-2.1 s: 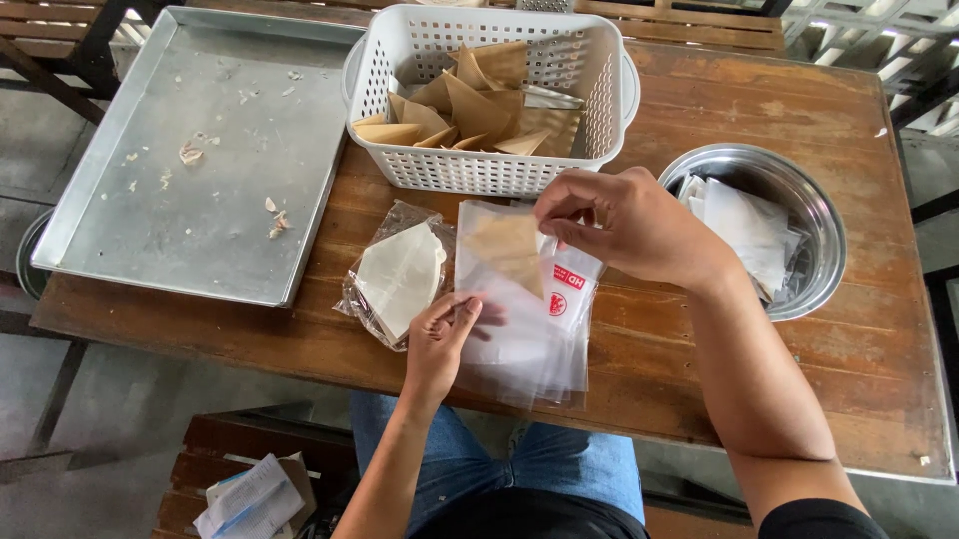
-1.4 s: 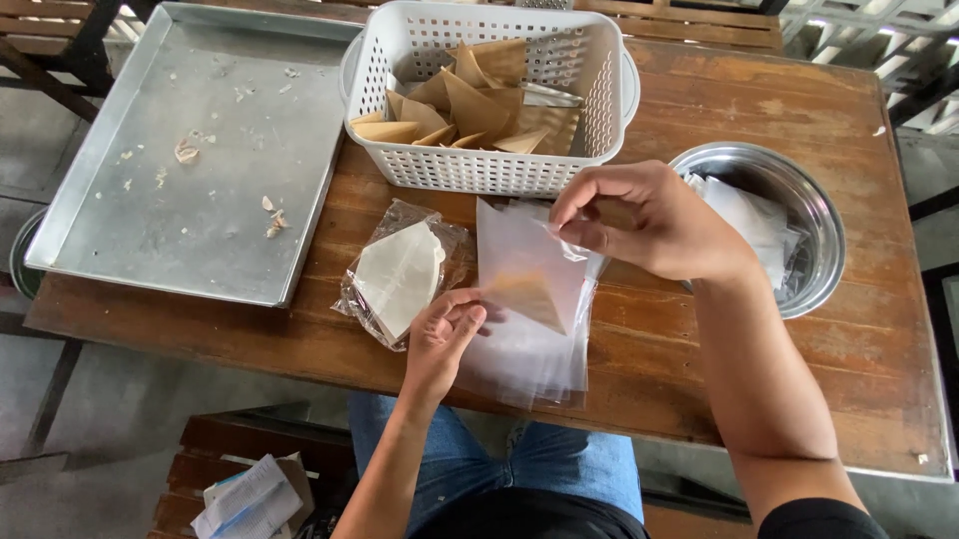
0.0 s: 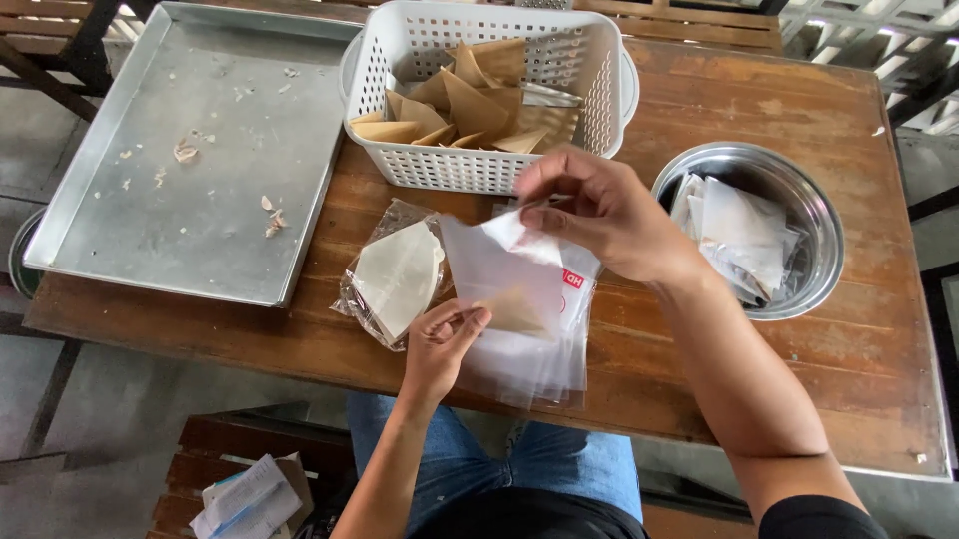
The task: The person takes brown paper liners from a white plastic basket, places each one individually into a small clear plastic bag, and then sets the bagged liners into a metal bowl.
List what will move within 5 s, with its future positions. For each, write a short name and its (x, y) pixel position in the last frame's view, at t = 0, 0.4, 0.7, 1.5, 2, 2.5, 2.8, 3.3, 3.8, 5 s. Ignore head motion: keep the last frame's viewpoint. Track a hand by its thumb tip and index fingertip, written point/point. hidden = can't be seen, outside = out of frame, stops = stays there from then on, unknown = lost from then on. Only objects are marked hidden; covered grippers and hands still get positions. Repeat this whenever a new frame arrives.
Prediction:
brown paper liner: (514, 311) (492, 301) (495, 304) (497, 306) (497, 303) (499, 306) (501, 307) (506, 315) (503, 304) (521, 244)
small clear plastic bag: (506, 277) (486, 252) (493, 258) (488, 263) (478, 254) (475, 260) (474, 267) (484, 293) (498, 304) (516, 244)
left hand: (488, 316)/(492, 310) (456, 295)/(473, 292) (461, 296)/(473, 290) (460, 295)/(470, 287) (460, 291)/(471, 290) (456, 296)/(465, 291) (461, 297)/(465, 287) (455, 308)/(460, 298) (453, 305)/(469, 295) (482, 306)/(481, 290)
right hand: (526, 222)/(514, 192) (500, 264)/(494, 255) (477, 270)/(483, 260) (488, 265)/(492, 259) (491, 270)/(483, 256) (491, 278)/(490, 265) (487, 276)/(490, 265) (511, 269)/(483, 258) (513, 253)/(491, 271) (536, 248)/(512, 237)

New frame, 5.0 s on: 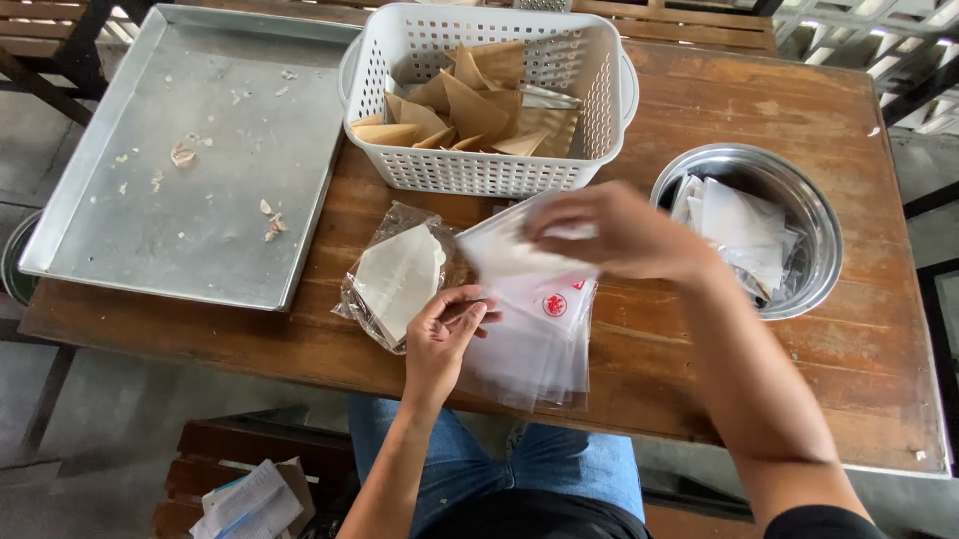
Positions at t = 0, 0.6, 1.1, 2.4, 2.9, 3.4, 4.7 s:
brown paper liner: (524, 247) (745, 226) (732, 226) (738, 217) stops
small clear plastic bag: (520, 247) (742, 223) (727, 223) (732, 216) stops
small clear plastic bag: hidden hidden hidden (521, 287) (491, 270) (474, 314) (531, 333)
left hand: (484, 308)/(482, 292) (481, 309)/(488, 296) (481, 308)/(488, 297) (526, 326)/(526, 319) (515, 320)/(522, 307) (479, 307)/(482, 286) (511, 340)/(515, 316)
right hand: (538, 250)/(514, 239) (774, 227)/(793, 191) (712, 234)/(701, 224) (505, 245)/(509, 235) (512, 211)/(510, 202) (479, 416)/(498, 416) (528, 256)/(530, 263)

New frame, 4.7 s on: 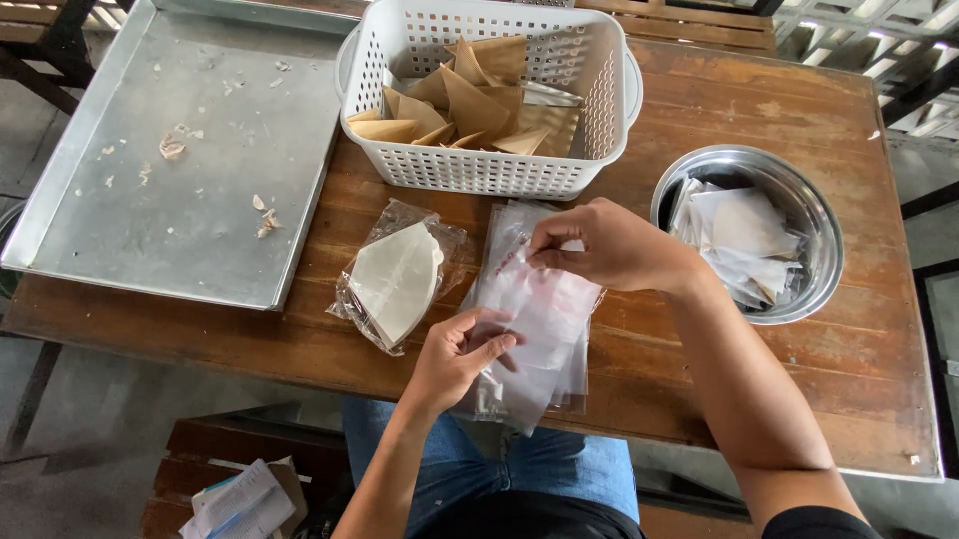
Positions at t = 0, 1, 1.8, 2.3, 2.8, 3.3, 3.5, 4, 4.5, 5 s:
brown paper liner: (472, 105) (472, 105) (472, 105) (472, 105) (472, 105) (469, 102) (499, 84) (516, 254) (516, 285) (516, 290)
small clear plastic bag: (532, 337) (513, 360) stops
left hand: (512, 344)/(516, 319) (513, 327)/(518, 320) (513, 326)/(518, 324) (515, 328)/(512, 322) (512, 320)/(513, 330) (501, 325)/(511, 319) (504, 327)/(511, 319) (506, 326)/(510, 320) (494, 321)/(499, 322) (496, 317)/(496, 329)
right hand: (531, 259)/(532, 266) (516, 301)/(496, 286) (515, 292)/(508, 289) (508, 309)/(499, 289) (525, 216)/(514, 209) (490, 122)/(496, 126) (515, 91)/(521, 83) (535, 239)/(519, 223) (520, 253)/(510, 239) (523, 288)/(503, 260)

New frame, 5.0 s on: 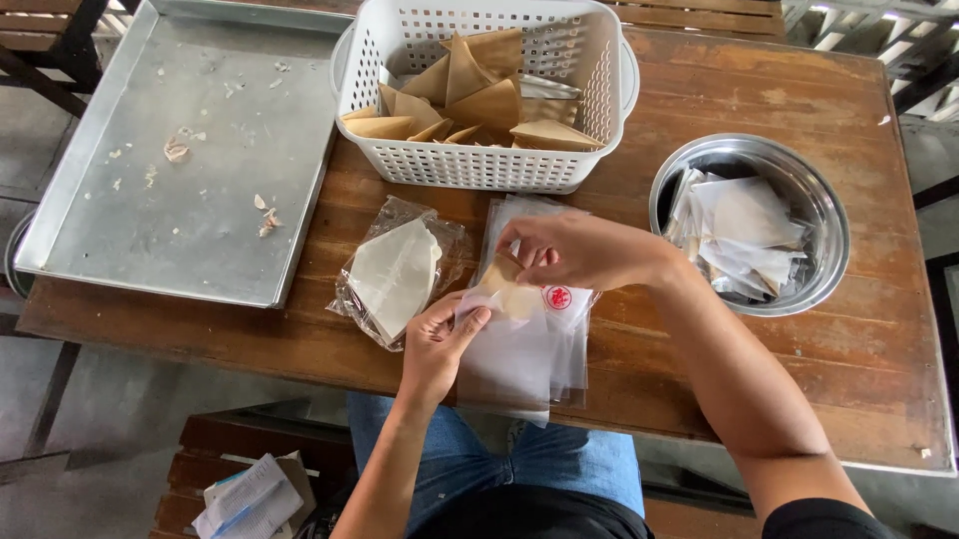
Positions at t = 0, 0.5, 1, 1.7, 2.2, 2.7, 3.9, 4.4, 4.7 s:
brown paper liner: (509, 284) (520, 234) (499, 259) (510, 296) (513, 316) (500, 327) (500, 329) (494, 343) (510, 322)
small clear plastic bag: (505, 356) (504, 353) (504, 354) (501, 352) (500, 354) (496, 356) (494, 354) (495, 354) (503, 306)
left hand: (491, 313)/(492, 324) (492, 309)/(496, 303) (497, 312)/(501, 310) (496, 311)/(503, 314) (494, 310)/(498, 310) (478, 306)/(489, 314) (458, 292)/(487, 289) (450, 289)/(479, 276) (454, 305)/(472, 298)
right hand: (517, 283)/(498, 256) (542, 211)/(526, 196) (509, 232)/(493, 224) (517, 262)/(506, 258) (508, 286)/(502, 284) (504, 296)/(500, 290) (510, 295)/(503, 289) (494, 308)/(500, 304) (530, 267)/(509, 258)

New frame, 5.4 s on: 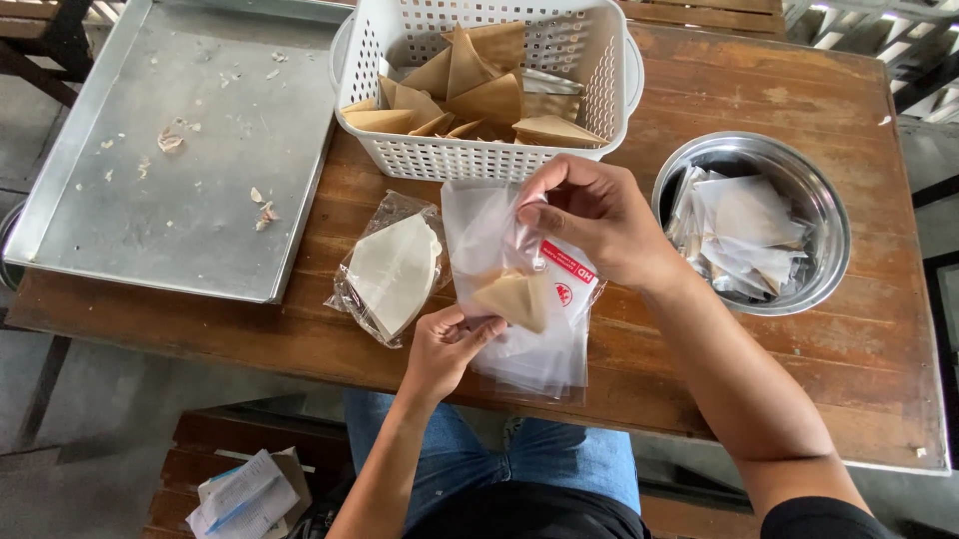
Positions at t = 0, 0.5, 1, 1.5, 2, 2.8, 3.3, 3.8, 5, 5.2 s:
brown paper liner: (512, 299) (489, 273) (492, 296) (514, 306) (518, 309) (485, 259) (517, 298) (511, 303) (505, 310) (510, 313)
small clear plastic bag: (496, 262) (462, 231) (457, 257) (481, 274) (479, 277) (480, 245) (492, 269) (484, 276) (487, 285) (500, 304)
left hand: (508, 327)/(507, 317) (492, 323)/(480, 307) (484, 315)/(477, 333) (483, 304)/(484, 294) (480, 305)/(484, 297) (484, 301)/(471, 273) (490, 320)/(478, 288) (469, 305)/(474, 297) (456, 302)/(457, 283) (452, 305)/(463, 291)
right hand: (522, 219)/(519, 203) (490, 262)/(517, 257) (484, 289)/(505, 278) (506, 283)/(519, 285) (500, 285)/(491, 287) (521, 245)/(522, 249) (493, 259)/(485, 258) (495, 273)/(491, 267) (505, 267)/(482, 266) (520, 264)/(501, 285)

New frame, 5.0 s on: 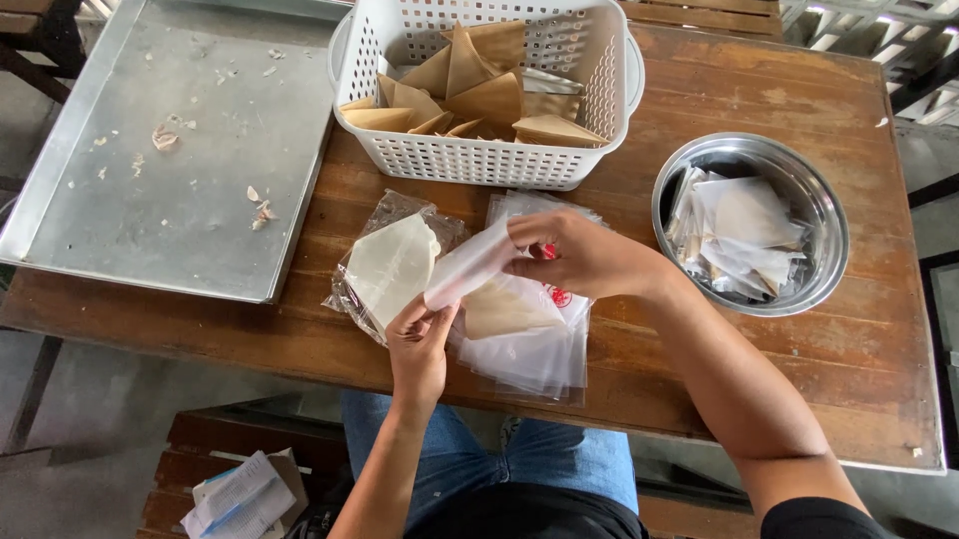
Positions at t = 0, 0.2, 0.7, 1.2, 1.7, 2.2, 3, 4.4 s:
brown paper liner: (505, 310) (510, 313) (499, 311) (488, 281) (497, 307) (855, 166) (742, 208) (747, 222)
small clear plastic bag: (487, 284) (500, 304) (496, 311) (476, 270) (497, 295) (858, 162) (736, 217) (742, 220)
small clear plastic bag: hidden hidden hidden hidden hidden hidden (543, 279) (549, 218)
left hand: (455, 302)/(456, 283) (451, 305)/(462, 290) (439, 299)/(459, 296) (462, 304)/(457, 279) (454, 289)/(463, 294) (461, 297)/(472, 291) (459, 297)/(472, 292) (522, 322)/(520, 303)
right hand: (505, 267)/(482, 266) (521, 264)/(501, 285) (524, 271)/(490, 292) (488, 275)/(479, 214) (516, 293)/(508, 281) (891, 170)/(897, 180) (708, 245)/(719, 213) (603, 171)/(596, 174)

